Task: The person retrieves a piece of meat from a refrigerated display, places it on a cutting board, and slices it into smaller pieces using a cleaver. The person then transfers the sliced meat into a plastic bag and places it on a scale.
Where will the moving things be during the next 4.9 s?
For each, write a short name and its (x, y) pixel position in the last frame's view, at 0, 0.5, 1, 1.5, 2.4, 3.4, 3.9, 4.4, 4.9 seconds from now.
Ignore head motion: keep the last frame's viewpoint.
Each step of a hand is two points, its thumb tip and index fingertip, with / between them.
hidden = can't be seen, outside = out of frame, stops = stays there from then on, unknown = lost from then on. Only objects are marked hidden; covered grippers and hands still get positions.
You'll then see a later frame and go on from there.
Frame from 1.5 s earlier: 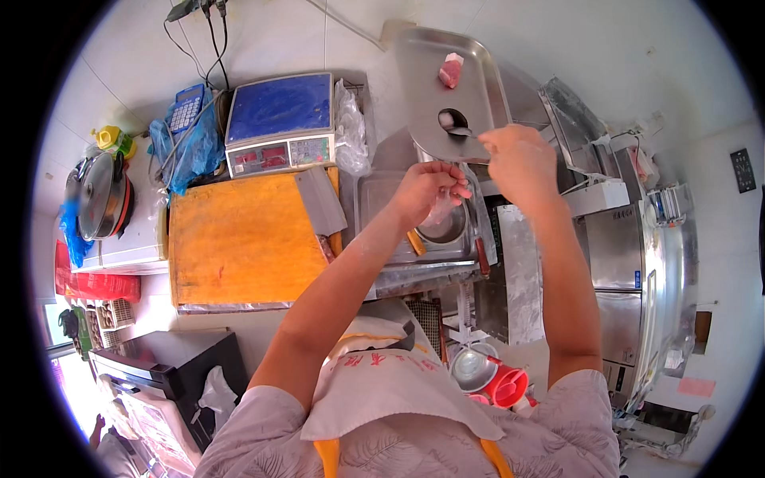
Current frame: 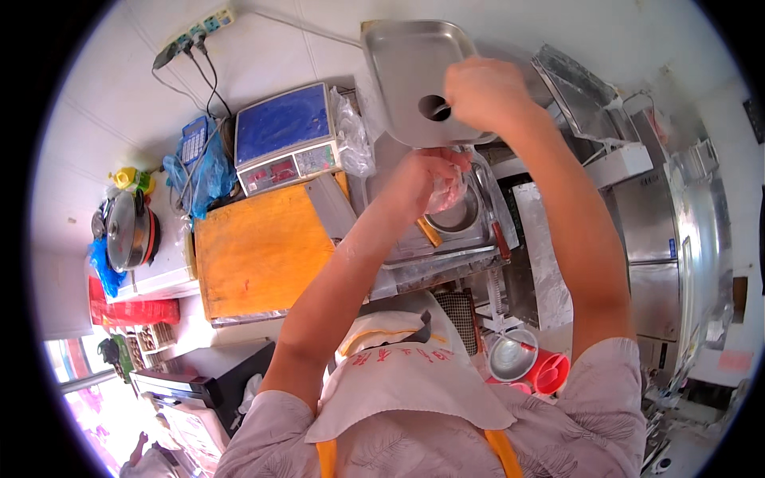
metal spoon: (442, 109) (537, 94) (488, 149) (520, 135) (512, 136) (525, 189) (470, 210) (480, 211) (482, 213)
clear plastic bag for minced meat: (445, 189) (450, 194) (449, 198) (453, 191) (458, 194) (459, 201) (455, 201) (463, 206) (462, 208)
left hand: (455, 172)/(462, 165) (448, 168)/(453, 160) (444, 179)/(449, 172) (438, 170)/(440, 164) (437, 168)/(436, 164) (448, 179)/(454, 172) (445, 183)/(449, 176) (457, 187)/(460, 178) (450, 182)/(455, 175)
right hand: (474, 100)/(464, 101) (538, 141)/(524, 148) (469, 171)/(471, 175) (504, 159)/(498, 164) (489, 162)/(482, 155) (521, 214)/(506, 212) (492, 238)/(487, 222) (499, 238)/(495, 221) (501, 243)/(498, 225)

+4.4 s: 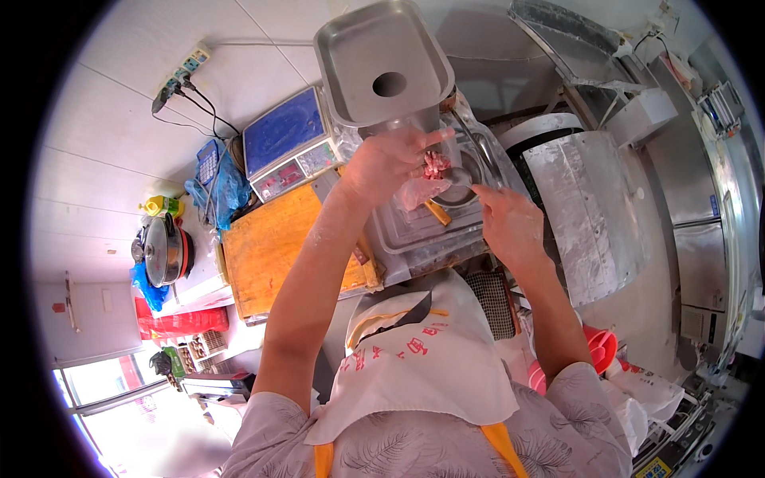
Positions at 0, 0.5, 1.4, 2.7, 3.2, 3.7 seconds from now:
right hand: (487, 206)/(480, 188) (489, 211)/(483, 193) (487, 212)/(478, 196) (484, 219)/(477, 200) stops

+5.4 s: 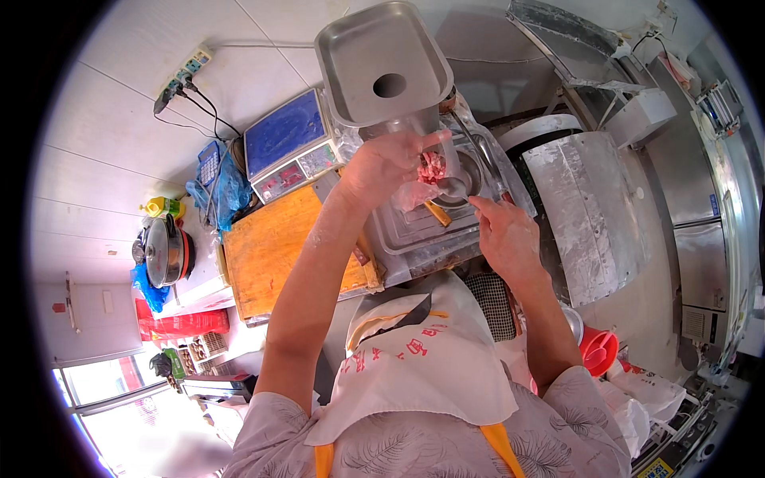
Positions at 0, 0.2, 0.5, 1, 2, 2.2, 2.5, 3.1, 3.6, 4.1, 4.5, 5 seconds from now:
metal spoon: (457, 190) (457, 191) (457, 191) (457, 190) (458, 191) (458, 191) (457, 191) (457, 190) (461, 195) (487, 90) (441, 93) (441, 94)
clear plastic bag for minced meat: (426, 180) (426, 180) (426, 180) (427, 179) (427, 178) (427, 178) (427, 178) (427, 178) (429, 177) (440, 166) (439, 157) (440, 157)
right hand: (484, 220)/(476, 200) (483, 219)/(477, 200) (483, 219)/(477, 200) (484, 218)/(477, 199) (485, 219)/(478, 200) (485, 219)/(478, 200) (484, 219)/(477, 200) (485, 219)/(478, 200) (490, 219)/(481, 203) (486, 112)/(479, 116) (440, 108)/(434, 112) (440, 110)/(436, 116)

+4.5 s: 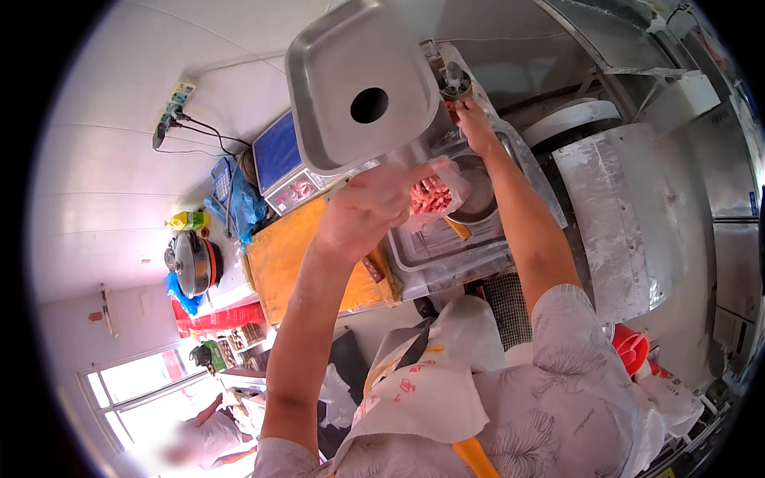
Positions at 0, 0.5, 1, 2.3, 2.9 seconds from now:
metal spoon: (455, 84) (455, 84) (455, 85) (458, 211) (428, 220)
clear plastic bag for minced meat: (434, 194) (435, 194) (436, 194) (431, 216) (434, 218)
left hand: (392, 212)/(399, 194) (396, 207)/(403, 191) (395, 206)/(406, 187) (390, 198)/(407, 183) (390, 206)/(414, 181)
right hand: (456, 101)/(451, 105) (455, 104)/(452, 111) (456, 104)/(451, 109) (472, 246)/(471, 223) (435, 262)/(436, 234)

